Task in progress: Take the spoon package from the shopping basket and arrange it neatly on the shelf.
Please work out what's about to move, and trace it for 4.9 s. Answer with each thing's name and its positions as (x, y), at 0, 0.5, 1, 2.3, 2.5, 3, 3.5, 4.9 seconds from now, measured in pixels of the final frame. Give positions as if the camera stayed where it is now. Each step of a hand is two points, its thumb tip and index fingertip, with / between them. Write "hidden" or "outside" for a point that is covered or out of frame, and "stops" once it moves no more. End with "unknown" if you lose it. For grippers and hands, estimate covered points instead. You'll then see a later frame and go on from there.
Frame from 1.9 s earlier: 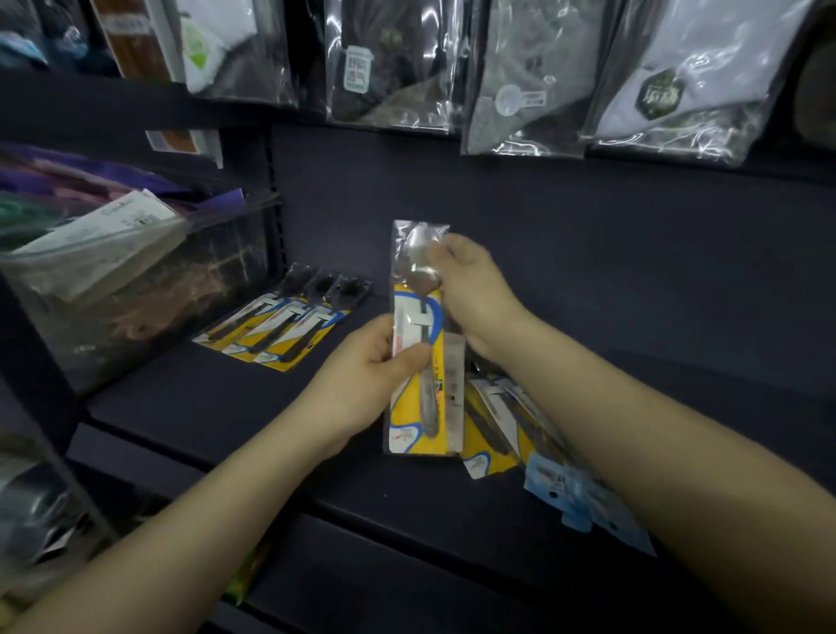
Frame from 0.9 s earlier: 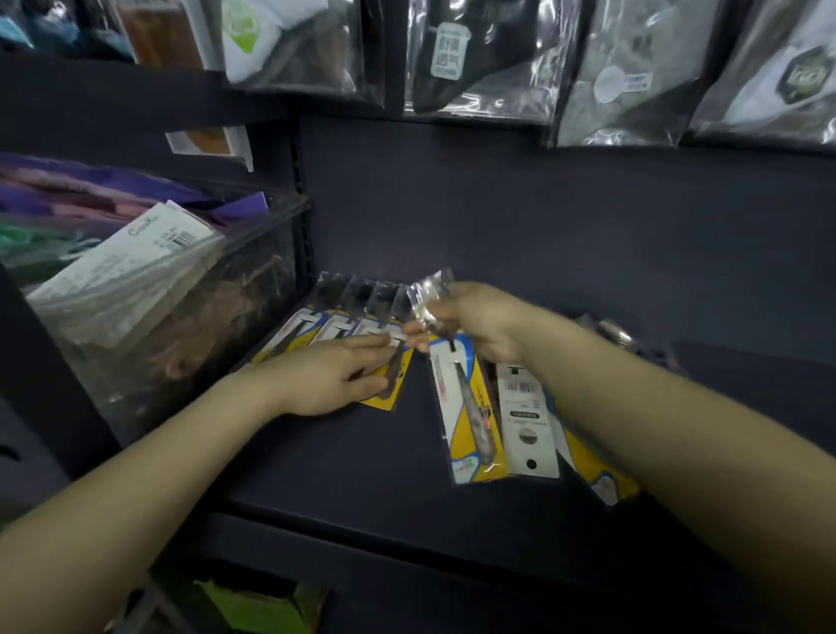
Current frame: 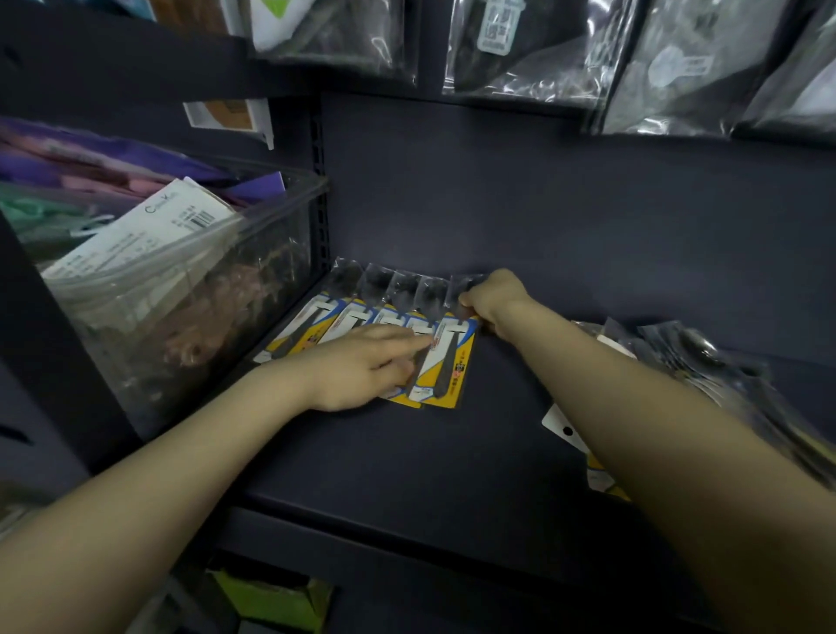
yellow-card spoon package: (570, 416) (603, 396) (686, 370) (408, 385) (365, 385) (294, 379) (287, 355) (264, 381)
yellow-card spoon package: (604, 473) (604, 473) (604, 473) (604, 473) (611, 423) (583, 383) (319, 383) (296, 399)
left hand: (413, 363)/(438, 332) (468, 371)/(458, 314) (617, 334)/(618, 358) (411, 378)/(415, 356) (371, 381)/(371, 351) (297, 350)/(291, 330) (276, 351)/(287, 329) (270, 466)/(290, 410)
right hand: (465, 305)/(466, 308) (594, 377)/(553, 361) (654, 317)/(634, 317) (585, 292)/(575, 291) (556, 352)/(556, 342) (536, 270)/(533, 283) (379, 288)/(378, 292) (368, 313)/(355, 297)

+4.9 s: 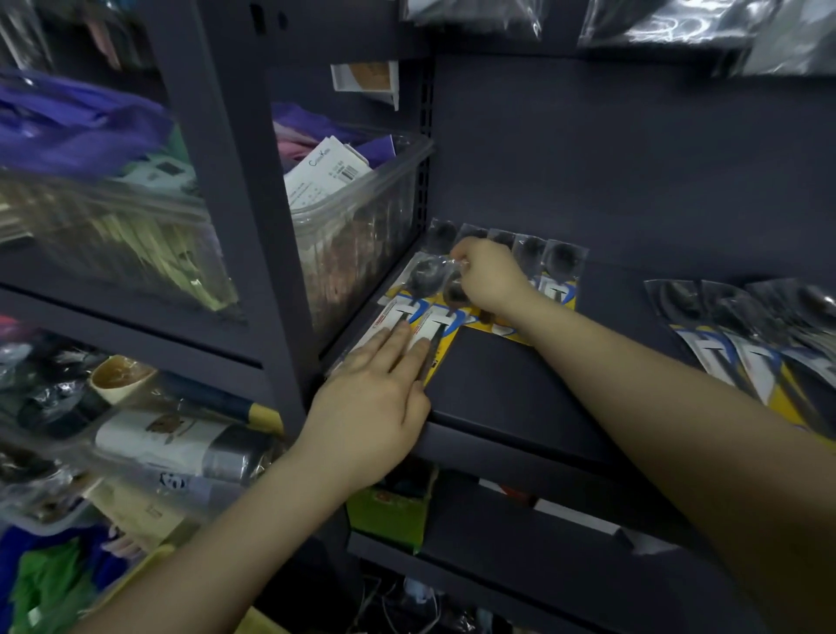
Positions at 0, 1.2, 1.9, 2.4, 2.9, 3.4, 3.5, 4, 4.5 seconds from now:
yellow-card spoon package: (705, 346) (657, 304) (583, 317) (596, 301) stops
yellow-card spoon package: (764, 363) (764, 363) (682, 341) (624, 326) (660, 308) stops
yellow-card spoon package: hidden (797, 363) (797, 363) (797, 363) (797, 363) (790, 362) (787, 350) (830, 332) (824, 358)
left hand: (419, 381)/(418, 343) (721, 326)/(717, 312) (625, 311)/(576, 307) (602, 374)/(608, 314) (634, 371)/(642, 309) (748, 346)/(689, 292) (770, 324)/(711, 290) (810, 332)/(791, 331) (816, 355)/(796, 349)
right hand: (473, 266)/(457, 253) (733, 212)/(738, 223) (646, 272)/(651, 280) (631, 269)/(621, 273) (699, 255)/(666, 240) (728, 320)/(730, 313) (733, 287)/(741, 284) (819, 294)/(817, 297) outside

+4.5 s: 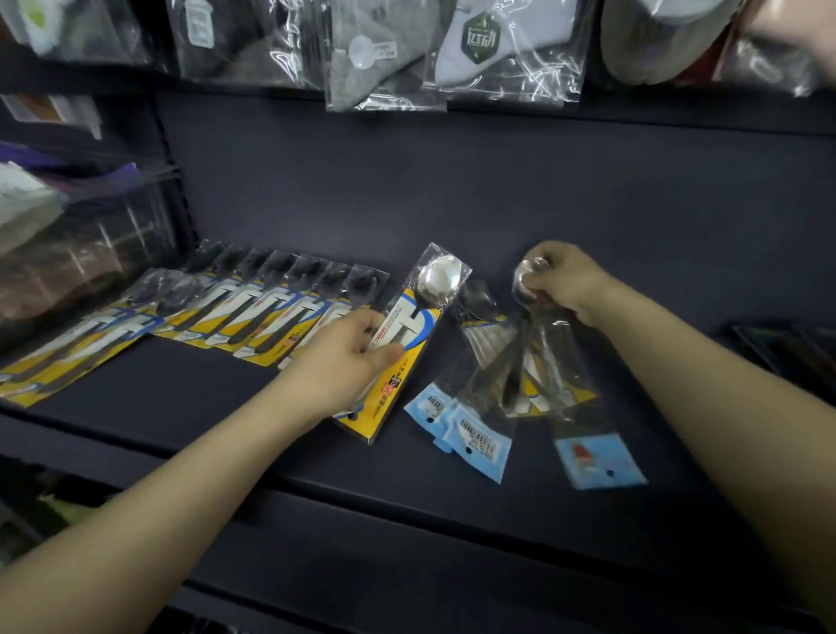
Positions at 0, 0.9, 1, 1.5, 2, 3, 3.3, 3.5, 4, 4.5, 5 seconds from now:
yellow-card spoon package: (402, 340) (373, 332) (372, 326) (192, 328) (153, 353) (160, 345) (176, 338) stops
yellow-card spoon package: (503, 350) (506, 334) (511, 328) (321, 271) (240, 355) (213, 350) (219, 337) stops
yellow-card spoon package: hidden hidden hidden hidden (410, 323) (410, 323) (410, 323) (410, 323) (410, 323) (474, 326) (452, 282)
yellow-card spoon package: hidden hidden hidden hidden hidden hidden hidden hidden hidden (497, 352) (508, 262)
clear spoon package with blue tag: (572, 379) hidden hidden hidden (606, 352) stops
clear spoon package with blue tag: (496, 399) (496, 399) (496, 399) (496, 399) (496, 399) (496, 399) (496, 399) (496, 399) (464, 402) (532, 447) (532, 447)
clear spoon package with blue tag: (464, 373) (464, 373) (464, 373) (464, 373) (464, 373) (464, 373) (464, 373) (464, 373) (432, 378) (490, 413) (490, 413)
left hand: (404, 339)/(400, 335) (370, 319)/(367, 325) (369, 313)/(366, 320) (183, 322)/(185, 292) (105, 357)/(138, 347) (30, 405)/(157, 342) (43, 396)/(129, 345) (64, 391)/(136, 347) (240, 361)/(273, 328) (464, 300)/(458, 297) (474, 266)/(485, 263)
right hand: (526, 285)/(529, 277) (478, 289)/(501, 286) (494, 268)/(504, 277) (353, 176)/(346, 186) (256, 289)/(263, 292) (118, 405)/(179, 344) (96, 412)/(155, 354) (125, 409)/(157, 352) (406, 359)/(424, 380) (465, 343)/(494, 338) (474, 262)/(476, 259)

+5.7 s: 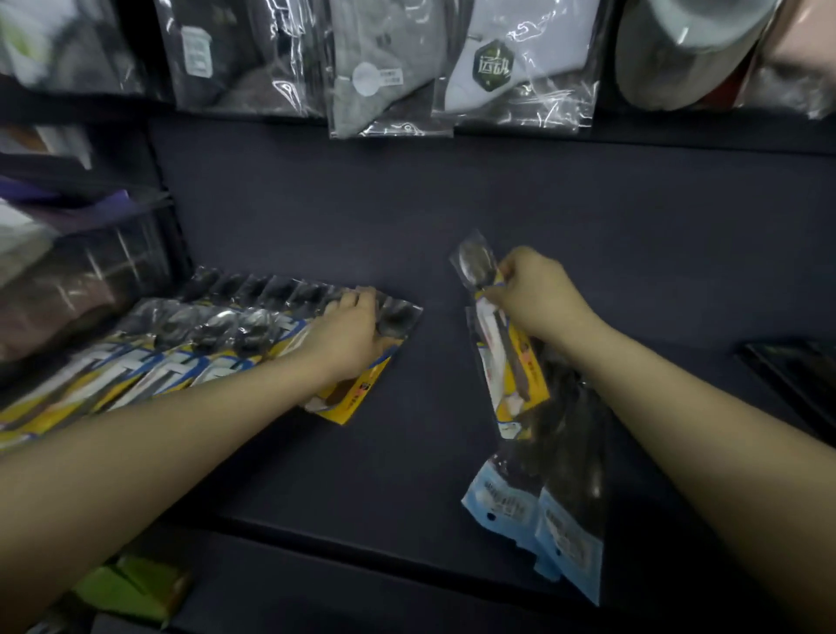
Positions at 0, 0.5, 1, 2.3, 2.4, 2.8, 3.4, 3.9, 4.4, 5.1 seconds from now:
yellow-card spoon package: (503, 329) (396, 353) (387, 353) (387, 353) (387, 353) (387, 353) (387, 353) (387, 353) (405, 355) (414, 353)
yellow-card spoon package: (496, 366) (506, 402) (500, 386) (230, 410) (233, 407) (258, 404) (243, 408) (242, 389) stops
left hand: (394, 334)/(376, 291) (346, 417)/(377, 358) (367, 412)/(398, 354) (141, 454)/(216, 391) (100, 465)/(202, 396) (78, 489)/(186, 422) (130, 473)/(198, 403) (145, 477)/(224, 400) (328, 436)/(355, 373) (355, 453)/(388, 368)
right hand: (488, 289)/(503, 284) (428, 330)/(423, 333) (453, 313)/(470, 318) (280, 363)/(303, 378) (279, 346)/(312, 327) (263, 317)/(286, 329) (287, 333)/(287, 343) (311, 314)/(326, 302) (370, 379)/(393, 324) (475, 348)/(490, 322)

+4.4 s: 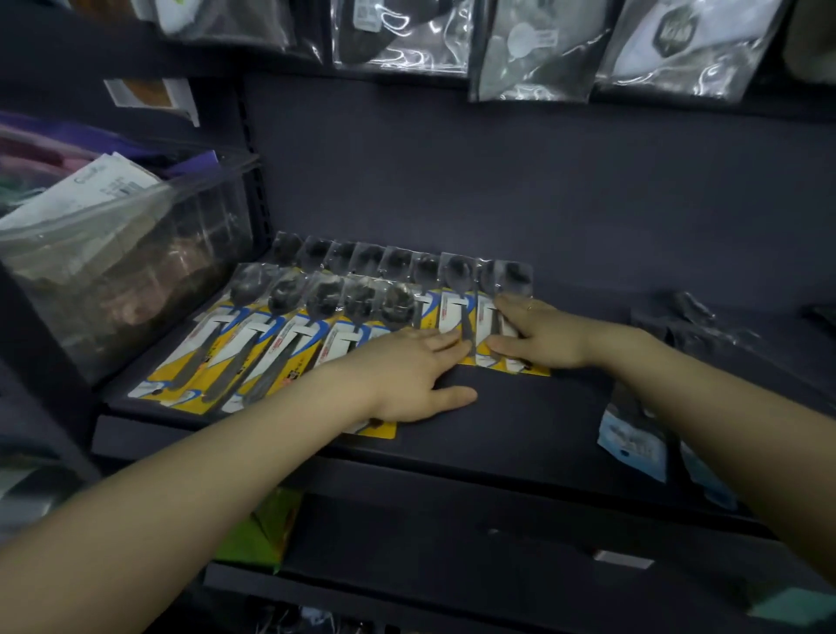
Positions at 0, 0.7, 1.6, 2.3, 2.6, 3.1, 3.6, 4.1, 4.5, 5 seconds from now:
clear spoon package with blue tag: (705, 444) (705, 444) outside (733, 419) (626, 449) (438, 417) (426, 418) (422, 410) (427, 407) (454, 416)
clear spoon package with blue tag: hidden (694, 420) (694, 420) (687, 403) (720, 402) (549, 384) (465, 373) (481, 393) (474, 401) (482, 410)
clear spoon package with blue tag: (640, 399) (640, 399) (640, 399) (640, 399) (640, 399) (640, 399) (640, 399) (640, 399) (640, 399) (706, 373)
left hand: (473, 391)/(478, 335) (537, 402)/(538, 328) (739, 405)/(701, 402) (630, 396)/(635, 423) (556, 386)/(585, 406) (421, 358)/(411, 337) (422, 465)/(438, 381) (421, 422)/(449, 355) (480, 441)/(482, 398) (624, 335)/(613, 329)
right hand: (483, 341)/(490, 290) (595, 311)/(598, 287) (784, 343)/(809, 337) (689, 358)/(699, 336) (713, 308)/(705, 312) (527, 268)/(528, 313) (473, 282)/(471, 299) (478, 305)/(474, 297) (547, 301)/(535, 296) (651, 316)/(643, 313)

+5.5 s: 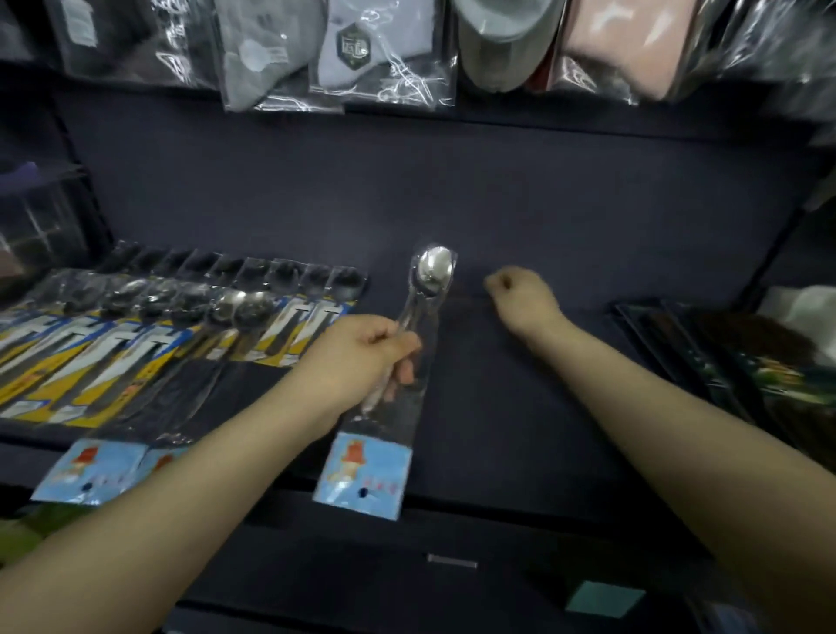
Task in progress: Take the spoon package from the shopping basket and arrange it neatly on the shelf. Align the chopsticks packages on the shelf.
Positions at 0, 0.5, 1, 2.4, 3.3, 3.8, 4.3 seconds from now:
clear spoon package with blue tag: (550, 366) (483, 370) (321, 381) (243, 404) (205, 396) (230, 377) hidden
clear spoon package with blue tag: (150, 399) (150, 399) (150, 399) (112, 395) (75, 394) (102, 404) hidden
clear spoon package with blue tag: (209, 392) (209, 392) (209, 392) (175, 396) (186, 389) (186, 389) hidden
clear spoon package with blue tag: (395, 379) (235, 405) (224, 403) (215, 409) (225, 386) (225, 386) hidden
left hand: (413, 332)/(407, 367) (262, 338)/(255, 349) (224, 349)/(242, 332) (109, 475)/(220, 398) (56, 422)/(184, 359) (442, 433)/(465, 397) (742, 432)/(692, 373)
right hand: (487, 279)/(489, 301) (408, 297)/(419, 302) (331, 294)/(315, 293) (198, 447)/(251, 364) (171, 381)/(221, 328) (581, 405)/(588, 399) (797, 384)/outside

